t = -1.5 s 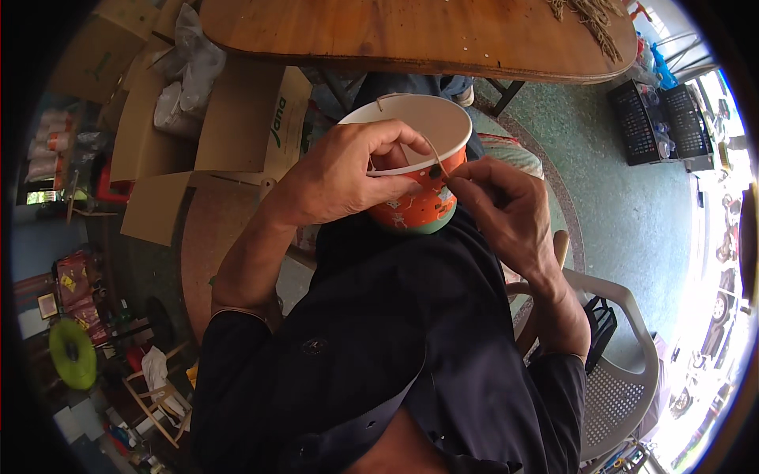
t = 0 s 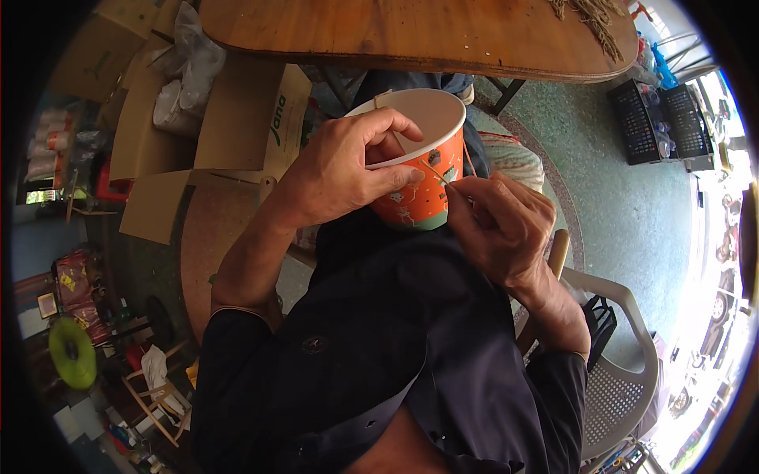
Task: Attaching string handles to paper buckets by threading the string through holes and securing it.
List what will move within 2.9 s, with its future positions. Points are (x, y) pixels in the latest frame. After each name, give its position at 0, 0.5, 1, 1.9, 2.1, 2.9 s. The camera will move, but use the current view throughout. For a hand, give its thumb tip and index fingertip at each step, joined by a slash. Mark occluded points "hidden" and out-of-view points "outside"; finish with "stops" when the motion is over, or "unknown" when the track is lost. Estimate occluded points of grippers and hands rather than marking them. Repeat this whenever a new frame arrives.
orange paper bucket: (414, 159) (415, 159) (417, 160) (432, 156) (447, 153) (477, 165)
piece of tan string: (438, 175) (436, 177) (432, 180) (501, 110) (455, 175) (510, 185)
left hand: (417, 172)/(417, 140) (418, 180)/(420, 142) (423, 188)/(437, 161) (424, 187)/(442, 163) (419, 164)/(432, 138) (502, 189)/(503, 176)
right hand: (459, 193)/(465, 191) (453, 191)/(459, 187) (445, 189)/(452, 183) (517, 117)/(516, 108) (463, 155)/(457, 148) (524, 178)/(539, 182)

